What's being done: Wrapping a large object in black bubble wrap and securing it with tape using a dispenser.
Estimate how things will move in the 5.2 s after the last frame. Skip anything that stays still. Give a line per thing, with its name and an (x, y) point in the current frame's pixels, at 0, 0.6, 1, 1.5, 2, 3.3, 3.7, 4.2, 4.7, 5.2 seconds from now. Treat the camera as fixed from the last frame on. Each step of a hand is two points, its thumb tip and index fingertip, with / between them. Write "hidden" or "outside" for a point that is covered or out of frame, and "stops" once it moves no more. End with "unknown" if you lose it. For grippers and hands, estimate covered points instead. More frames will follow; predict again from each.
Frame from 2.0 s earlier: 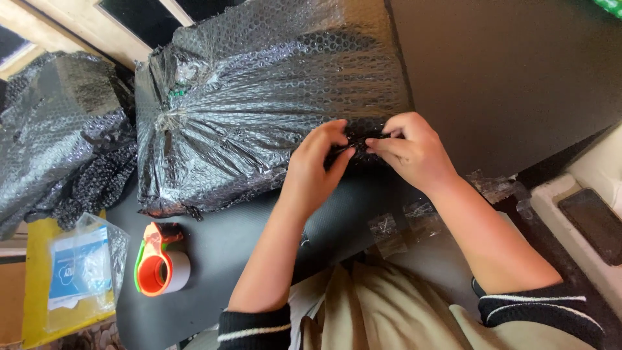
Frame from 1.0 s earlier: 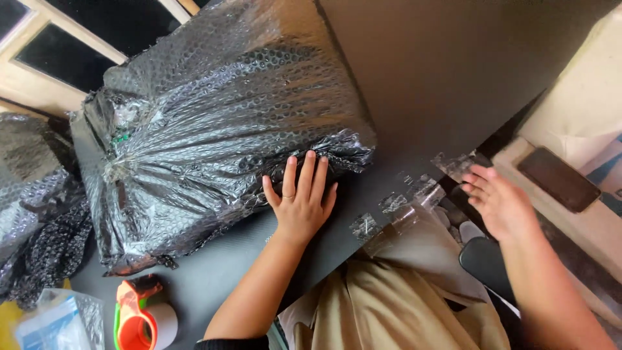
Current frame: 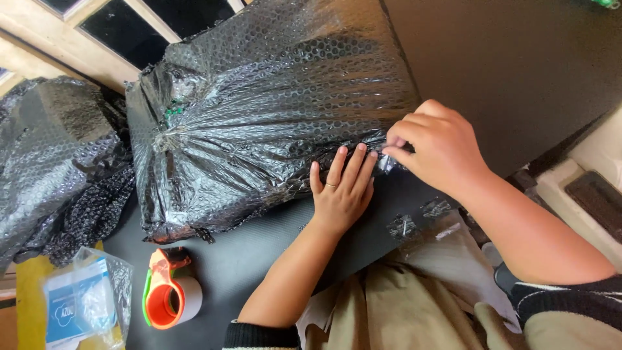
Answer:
large package in black bubble wrap: (272, 117) (274, 116) (274, 117) (281, 117) (284, 114) (296, 147) (289, 115) (272, 142) (262, 145) (269, 146)
strip of clear tape: (389, 159) (389, 136) (391, 143) (394, 149) (394, 149) hidden hidden hidden hidden hidden
left hand: (370, 177)/(376, 153) (368, 176)/(376, 152) (367, 178)/(376, 155) (365, 224)/(362, 206) (252, 277)/(237, 265) (324, 284)/(248, 253) (215, 227)/(186, 248) (281, 255)/(228, 252) (190, 267)/(158, 264) (192, 270)/(165, 261)
right hand: (388, 150)/(395, 147) (382, 162)/(378, 147) (385, 160)/(365, 119) (409, 158)/(407, 136) (422, 120)/(431, 94) (417, 118)/(426, 115) (339, 229)/(355, 202) (320, 281)/(296, 243) (385, 134)/(365, 109) (396, 105)/(397, 109)

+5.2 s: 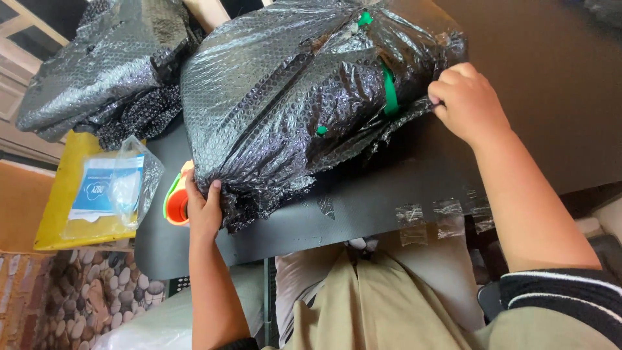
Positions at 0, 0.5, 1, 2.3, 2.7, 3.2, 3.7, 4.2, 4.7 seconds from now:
large package in black bubble wrap: (316, 102) (321, 97) (319, 89) (328, 85) (324, 96) (331, 98) stops
left hand: (214, 183)/(194, 168) (217, 187)/(191, 165) (319, 204)/(298, 163) (308, 183)/(314, 173) (321, 181)/(312, 164) (319, 179)/(322, 169) (315, 182)/(322, 172) (317, 180)/(327, 174) (322, 185)/(329, 179)
right hand: (444, 103)/(443, 106) (455, 95)/(451, 87) (456, 45)/(455, 45) (374, 128)/(373, 106) (371, 136)/(381, 146) (363, 169)/(358, 164) (368, 181)/(369, 167) (379, 148)/(396, 134) (405, 123)/(408, 124)

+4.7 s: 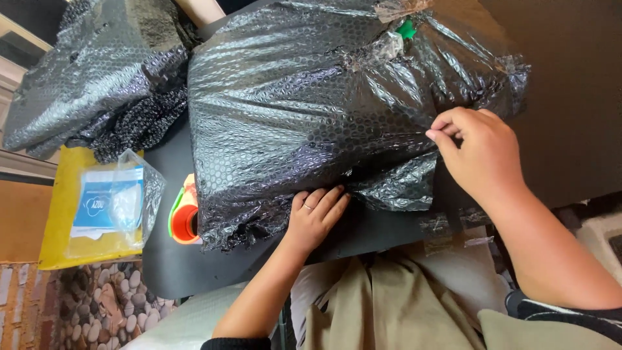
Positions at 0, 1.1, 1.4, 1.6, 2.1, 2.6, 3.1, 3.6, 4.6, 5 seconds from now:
large package in black bubble wrap: (345, 112) (346, 114) (353, 114) (359, 112) (355, 115) (353, 113) (349, 110) stops
left hand: (341, 201)/(347, 195) (412, 197)/(410, 173) (353, 185)/(363, 179) (350, 188)/(362, 187) (416, 204)/(418, 201) (372, 190)/(377, 184) (387, 192)/(384, 169) (373, 176)/(380, 165) (388, 188)/(385, 166) (373, 174)/(378, 171)
right hand: (432, 132)/(435, 134) (433, 177)/(436, 163) (423, 192)/(419, 169) (410, 191)/(406, 167) (431, 162)/(421, 149) (442, 160)/(422, 145) (431, 167)/(423, 178) (423, 156)/(412, 157) (412, 175)/(403, 182) (398, 162)/(391, 166)

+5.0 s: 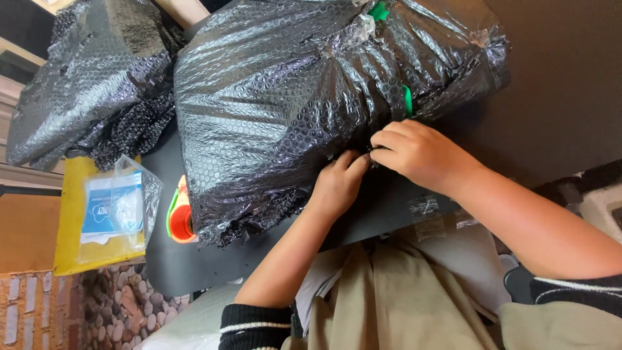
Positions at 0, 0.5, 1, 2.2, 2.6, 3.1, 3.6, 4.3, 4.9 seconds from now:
left hand: (360, 163)/(365, 159) (370, 169)/(362, 167) (359, 160)/(340, 152) (342, 141)/(335, 146) (338, 141)/(331, 152) (325, 143)/(334, 150) (330, 142)/(331, 145) (329, 143)/(331, 144) (328, 149)/(325, 146)
right hand: (380, 149)/(373, 154) (368, 133)/(362, 138) (365, 131)/(368, 118) (392, 113)/(402, 104) (387, 109)/(396, 94) (572, 185)/(584, 175) (524, 203)/(524, 203) (345, 150)/(359, 165) (337, 128)/(341, 133)

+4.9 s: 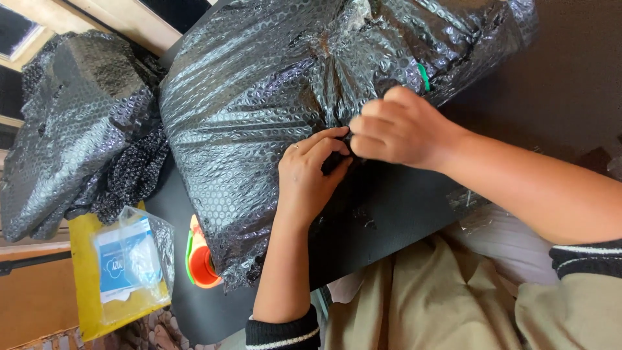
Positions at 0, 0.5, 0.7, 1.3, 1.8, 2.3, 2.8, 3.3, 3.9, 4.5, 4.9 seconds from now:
large package in black bubble wrap: (326, 102) (327, 100) (329, 99) (340, 104) (342, 110) (351, 114) (350, 115) (349, 116) (352, 114) (349, 115) (347, 117)
left hand: (347, 156)/(344, 154) (344, 153)/(342, 154) (343, 150)/(343, 153) (213, 220)/(204, 210) (228, 238)/(218, 226) (272, 290)/(267, 280) (308, 279)/(313, 267) (311, 250)/(313, 237) (297, 249)/(300, 249) (297, 244)/(295, 250) (292, 245)/(287, 251)
right hand: (352, 132)/(358, 135) (371, 111)/(344, 92) (366, 159)/(339, 105) (420, 167)/(426, 150) (373, 239)/(362, 227) (347, 275)/(328, 242) (334, 246)/(332, 247) (327, 251)/(336, 258) (311, 261)/(306, 258) (349, 230)/(332, 223) (330, 219)/(330, 212)

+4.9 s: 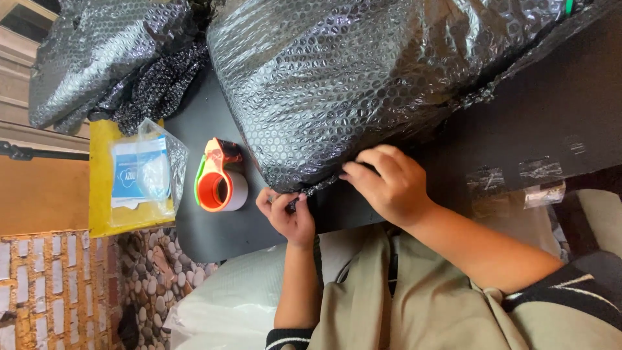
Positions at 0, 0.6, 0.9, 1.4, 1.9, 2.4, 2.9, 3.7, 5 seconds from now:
large package in black bubble wrap: (389, 70) (389, 68) (388, 70) (389, 72) (384, 68) (373, 68) (379, 69) (382, 63) (401, 53)
strip of clear tape: (542, 181) (542, 181) (542, 181) (542, 181) (542, 181) (536, 179) (519, 174) hidden hidden
left hand: (300, 192)/(293, 196) (296, 187)/(271, 172) (296, 187)/(275, 173) (315, 177)/(278, 175) (304, 175)/(281, 178) (306, 177)/(283, 180) (307, 176)/(282, 179) (301, 171)/(284, 175) (313, 174)/(281, 173)
right hand: (346, 170)/(347, 163) (335, 183)/(352, 193) (329, 185)/(325, 180) (333, 182)/(322, 176) (550, 147)/(555, 142) (561, 194)/(557, 189) (533, 185)/(538, 221) (300, 185)/(309, 183) (328, 200)/(313, 192)

